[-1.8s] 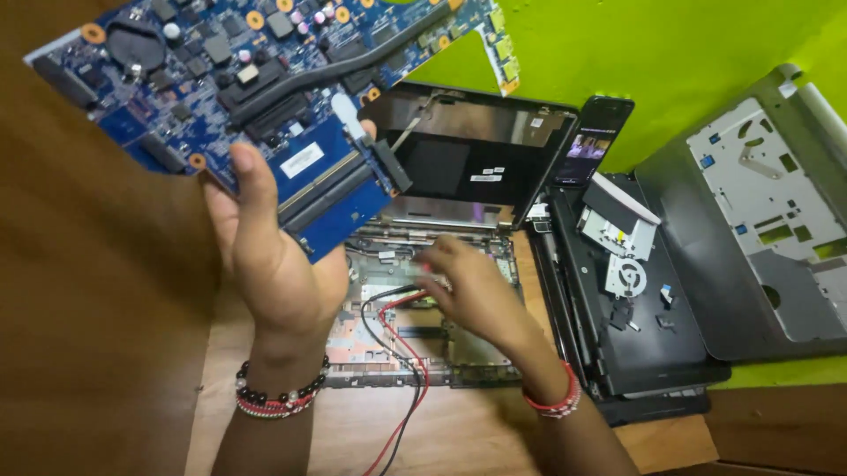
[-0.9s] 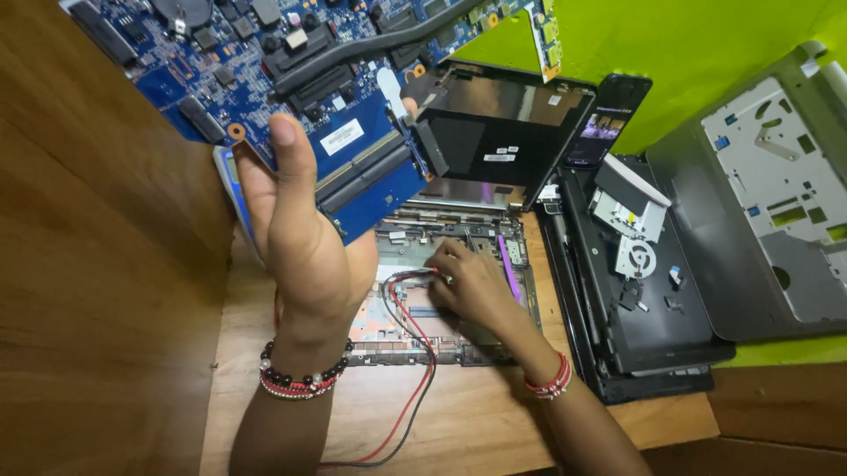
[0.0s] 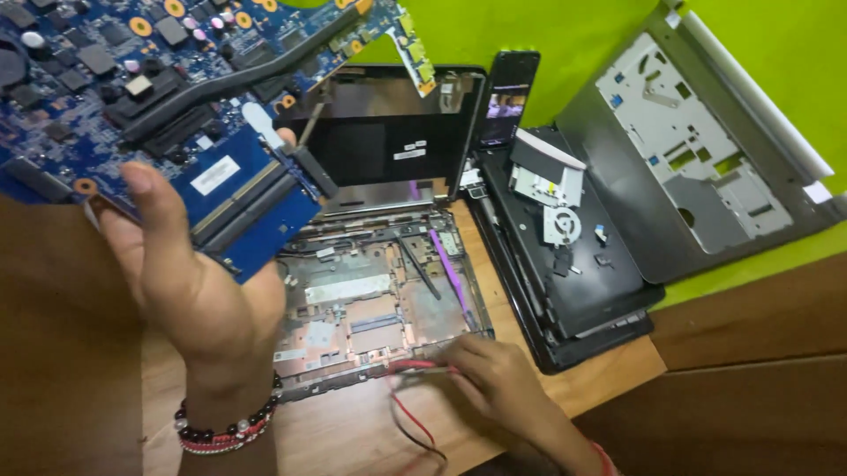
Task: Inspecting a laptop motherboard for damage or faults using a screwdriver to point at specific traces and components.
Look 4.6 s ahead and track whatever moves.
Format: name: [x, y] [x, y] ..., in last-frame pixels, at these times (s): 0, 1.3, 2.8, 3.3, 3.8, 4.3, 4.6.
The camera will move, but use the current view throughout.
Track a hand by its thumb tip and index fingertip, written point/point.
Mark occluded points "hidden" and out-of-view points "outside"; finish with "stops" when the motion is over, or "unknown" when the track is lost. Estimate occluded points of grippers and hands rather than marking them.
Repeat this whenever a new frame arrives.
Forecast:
blue laptop motherboard: [185, 99] [168, 107] [189, 121] [217, 97] [182, 100] [165, 146] [149, 150]
silver laptop cooling fan: [562, 225] [562, 225] [562, 225] [562, 225] [558, 221] [428, 299] [393, 314]
red and black multimeter probe leads: [404, 390] [465, 378] stops
small red-handled screwdriver: [426, 370] [379, 451] [381, 426] stops
left hand: [135, 176]/[100, 122] [128, 184]/[91, 122] [124, 193]/[133, 135] [221, 192]/[147, 132] [221, 190]/[121, 135] [231, 190]/[139, 143] [225, 189]/[129, 144]
right hand: [447, 369]/[439, 362] [391, 446]/[385, 443] [487, 252]/[499, 225] [543, 230]/[576, 198] [538, 232]/[579, 198] [420, 320]/[435, 272] [379, 339]/[402, 288]

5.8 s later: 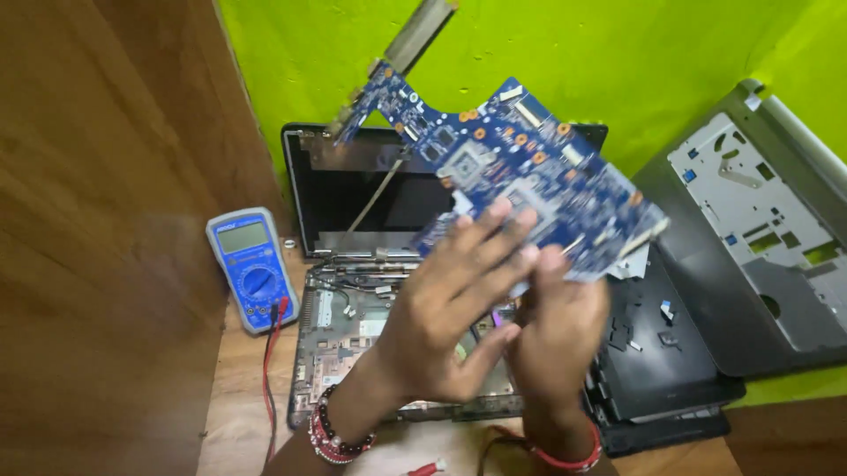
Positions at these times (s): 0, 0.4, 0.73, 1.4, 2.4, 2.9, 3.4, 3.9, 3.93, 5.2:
blue laptop motherboard: [529, 178] [682, 179] [671, 196] [672, 183] [519, 323] [521, 247] [532, 243] [532, 242] [535, 241] [559, 234]
silver laptop cooling fan: hidden [465, 360] [455, 362] [445, 363] [367, 192] [395, 222] [400, 223] [399, 225] [401, 224] [424, 205]
left hand: [515, 320]/[533, 250] [478, 267]/[482, 256] [445, 391]/[480, 337] [422, 368]/[440, 325] [340, 192]/[335, 175] [363, 208]/[357, 189] [369, 203]/[364, 192] [370, 204]/[365, 197] [371, 205]/[366, 197] [414, 240]/[409, 221]
right hand: [551, 255]/[538, 238] [723, 239]/[701, 205] [727, 245]/[709, 220] [728, 241]/[723, 199] [572, 267]/[549, 292] [592, 220]/[562, 221] [611, 219]/[573, 222] [610, 217]/[569, 218] [610, 217]/[570, 219] [647, 211]/[610, 198]

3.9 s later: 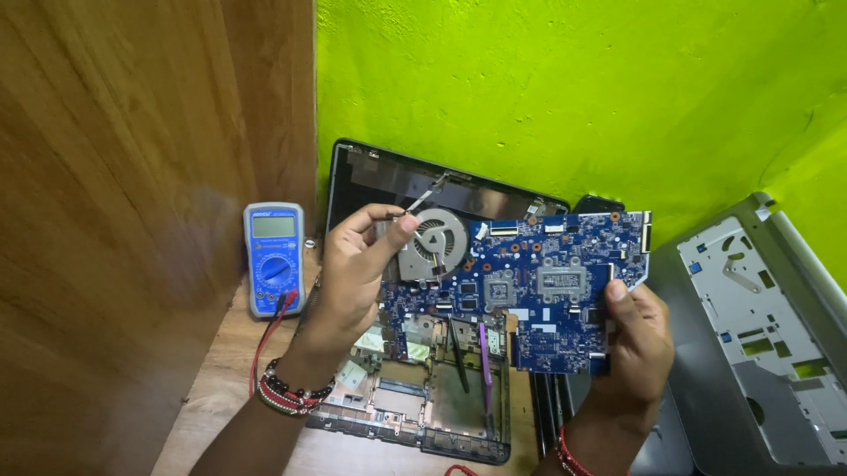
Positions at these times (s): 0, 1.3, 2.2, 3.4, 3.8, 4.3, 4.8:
blue laptop motherboard: [545, 288] [569, 284] [574, 277] [565, 260] [569, 259] [567, 256] [559, 245]
silver laptop cooling fan: [431, 245] [458, 231] [475, 226] [489, 234] [492, 237] [492, 234] [475, 221]
left hand: [410, 222]/[405, 215] [443, 258]/[440, 243] [452, 253]/[458, 246] [467, 263]/[466, 247] [470, 264]/[471, 250] [469, 261]/[469, 249] [453, 251]/[453, 230]
right hand: [617, 281]/[581, 276] [651, 283]/[620, 266] [649, 269]/[614, 264] [489, 283]/[502, 283] [495, 281]/[500, 282] [499, 274]/[501, 274] [491, 275]/[489, 267]

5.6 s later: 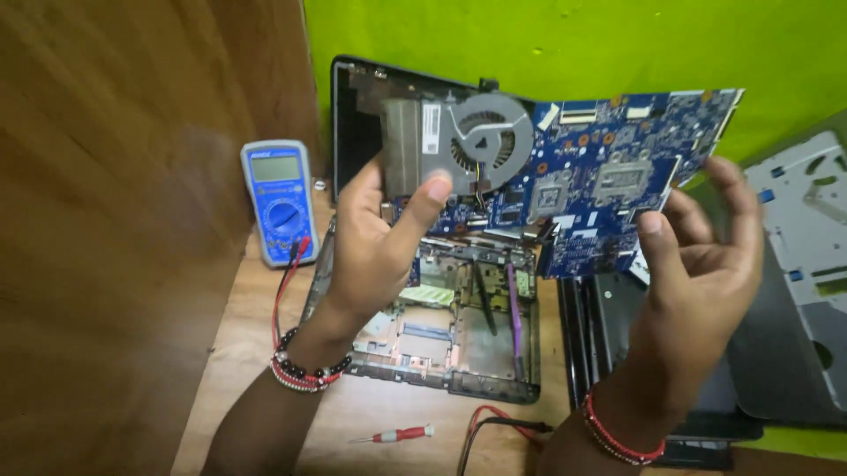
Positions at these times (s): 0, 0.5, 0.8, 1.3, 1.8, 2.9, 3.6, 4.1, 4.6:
blue laptop motherboard: [602, 182] [585, 222] [647, 202] outside outside [805, 181] [701, 163] [678, 160] [664, 171]
silver laptop cooling fan: [476, 143] [403, 166] [291, 144] [368, 165] [533, 321] [405, 345] [320, 417] stops
left hand: [443, 181]/[443, 149] [385, 170]/[403, 151] [270, 126]/[293, 109] [373, 158]/[377, 135] [546, 337]/[578, 305] [404, 343]/[430, 323] [310, 403]/[322, 393] [323, 402]/[325, 383] [323, 349]/[305, 318]
right hand: [647, 210]/[714, 168] [618, 235]/[703, 177] [698, 233]/[823, 219] outside outside [823, 258]/outside [733, 236]/[781, 202] [710, 229]/[757, 201] [713, 235]/[762, 186]

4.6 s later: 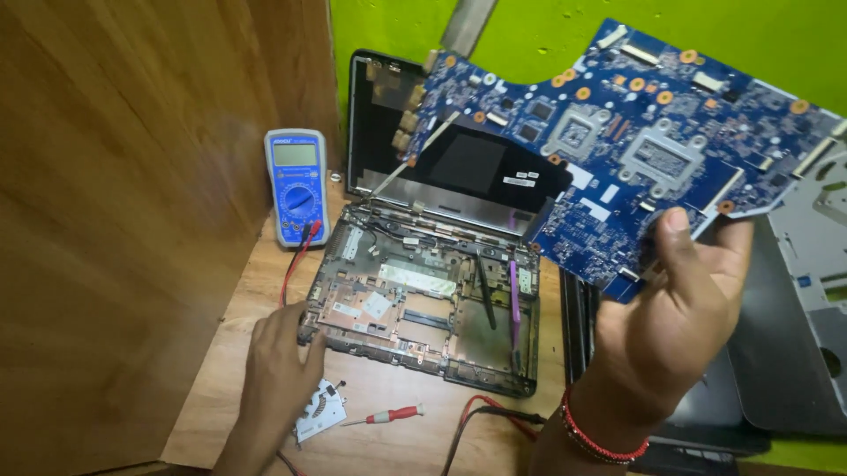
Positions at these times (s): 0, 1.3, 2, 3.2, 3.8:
blue laptop motherboard: [635, 156] [470, 297] [442, 287] stops
left hand: [320, 334]/[307, 304] [327, 214]/[333, 210] [347, 230]/[356, 220] [335, 229]/[345, 224] [343, 234]/[352, 225]
right hand: [677, 213]/[728, 172] [511, 290]/[514, 279] [479, 292]/[493, 287] [470, 304]/[482, 295] [470, 312]/[489, 309]

